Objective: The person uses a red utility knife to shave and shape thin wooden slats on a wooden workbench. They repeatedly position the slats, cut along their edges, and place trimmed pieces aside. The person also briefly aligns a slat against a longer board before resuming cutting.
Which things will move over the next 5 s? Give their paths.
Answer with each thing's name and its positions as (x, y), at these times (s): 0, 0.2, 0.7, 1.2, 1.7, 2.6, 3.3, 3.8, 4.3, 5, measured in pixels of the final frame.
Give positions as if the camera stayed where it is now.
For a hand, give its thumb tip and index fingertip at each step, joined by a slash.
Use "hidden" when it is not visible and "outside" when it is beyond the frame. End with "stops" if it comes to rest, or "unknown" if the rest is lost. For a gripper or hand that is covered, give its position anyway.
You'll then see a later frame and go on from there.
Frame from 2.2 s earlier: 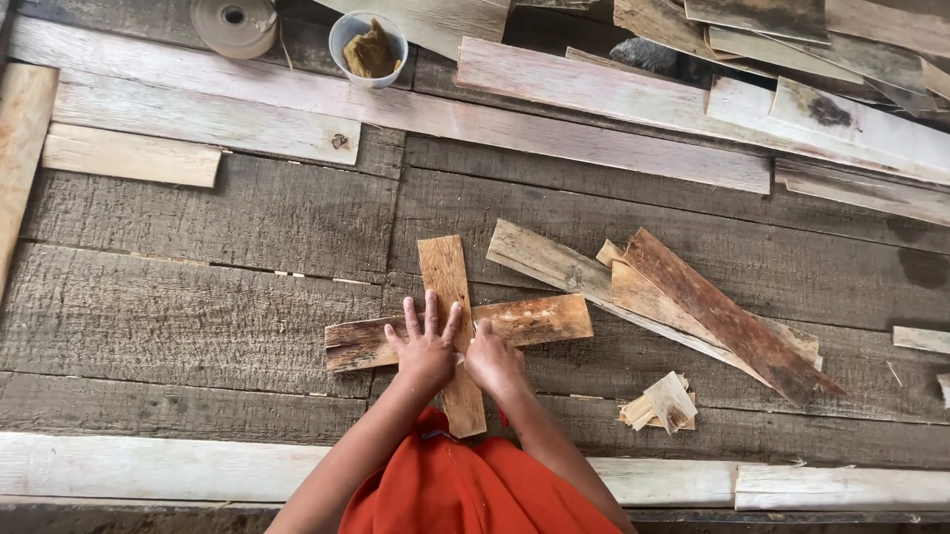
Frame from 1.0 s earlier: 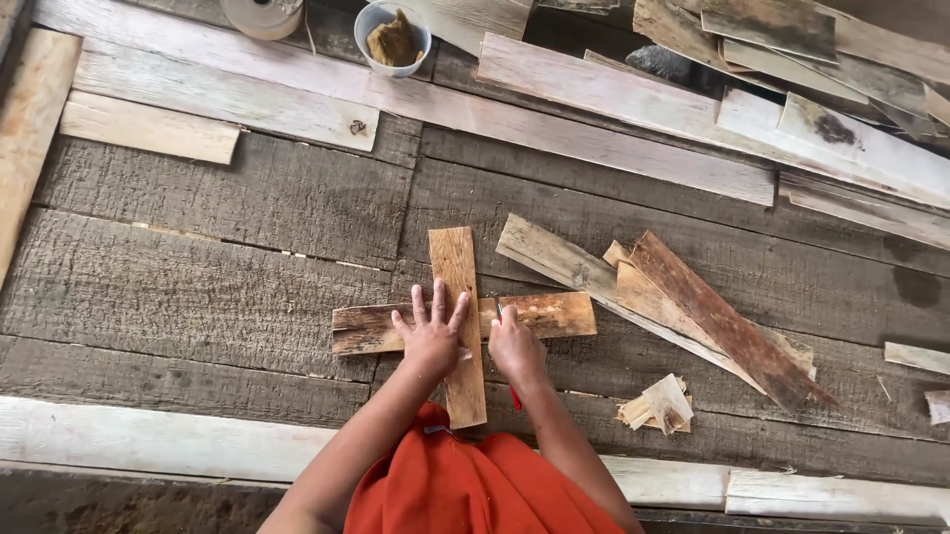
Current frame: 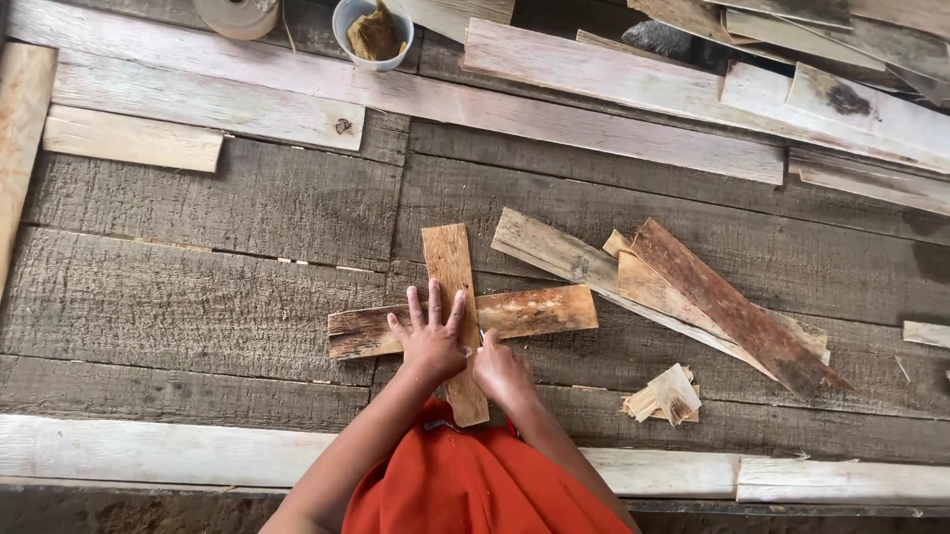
red utility knife: (499, 380) (493, 360) (500, 361) (497, 375) (503, 379) (510, 386) (499, 374) (499, 377) (498, 371) (487, 356)
right hand: (478, 351)/(489, 342) (484, 362)/(491, 357) (478, 326)/(485, 325) (477, 324)/(486, 319) (487, 372)/(496, 364) (478, 339)/(490, 336) (479, 322)/(485, 321) (478, 327)/(487, 323) (482, 367)/(491, 361) (470, 317)/(483, 313)

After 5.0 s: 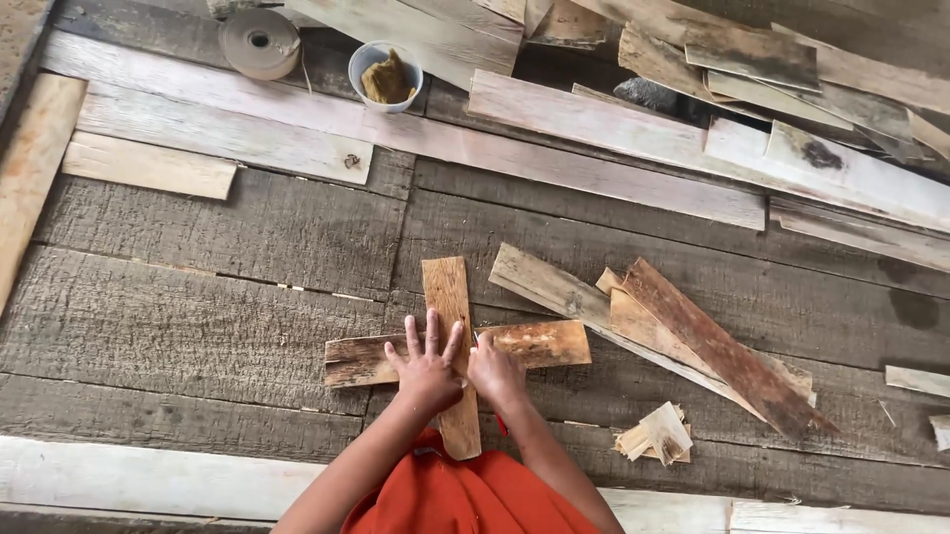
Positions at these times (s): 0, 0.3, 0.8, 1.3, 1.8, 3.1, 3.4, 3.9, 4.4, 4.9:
red utility knife: (491, 390) (497, 395) (490, 414) outside outside outside outside outside outside (546, 426)
short tan wooden slat: (451, 356) (452, 355) (451, 358) (449, 354) (503, 323) (500, 336) stops
dark mottled wooden slat: (457, 353) (458, 352) (458, 356) (457, 357) (425, 345) (483, 376) (469, 391) (486, 371) (433, 350) (431, 345)
left hand: (463, 384)/(457, 328) (462, 383)/(458, 328) (469, 386)/(459, 325) (437, 383)/(431, 325) (415, 352)/(412, 342) (473, 379)/(454, 375) (470, 384)/(452, 387) (477, 368)/(462, 369) (432, 341)/(421, 325) (439, 361)/(432, 320)
right hand: (468, 352)/(480, 347) (473, 357)/(481, 356) (484, 411)/(489, 398) (443, 410)/(470, 361) (484, 385)/(513, 355) (491, 382)/(530, 348) (481, 389)/(504, 361) (517, 363)/(531, 355) (497, 377)/(509, 371) (539, 397)/(546, 383)

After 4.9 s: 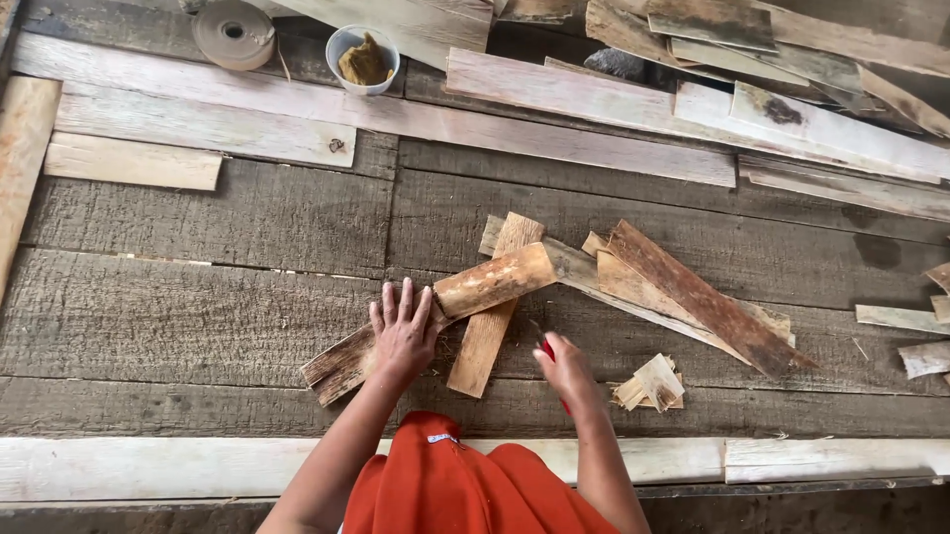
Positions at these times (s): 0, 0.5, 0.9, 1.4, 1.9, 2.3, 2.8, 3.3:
red utility knife: (549, 356) (458, 311) (450, 308) (442, 304) (432, 300) (438, 313) (432, 300) (468, 338)
dark mottled wooden slat: (430, 316) (433, 313) (431, 313) (431, 312) (430, 314) (428, 313) (373, 351) (399, 297)
left hand: (439, 330)/(429, 292) (444, 327)/(443, 295) (445, 329)/(443, 293) (446, 327)/(443, 294) (443, 325)/(442, 292) (443, 325)/(442, 293) (422, 327)/(417, 292) (349, 271)/(328, 267)
right hand: (538, 357)/(544, 345) (459, 341)/(469, 336) (458, 340)/(467, 338) (454, 338)/(463, 338) (452, 344)/(462, 341) (459, 341)/(469, 331) (446, 325)/(451, 305) (466, 323)/(470, 319)

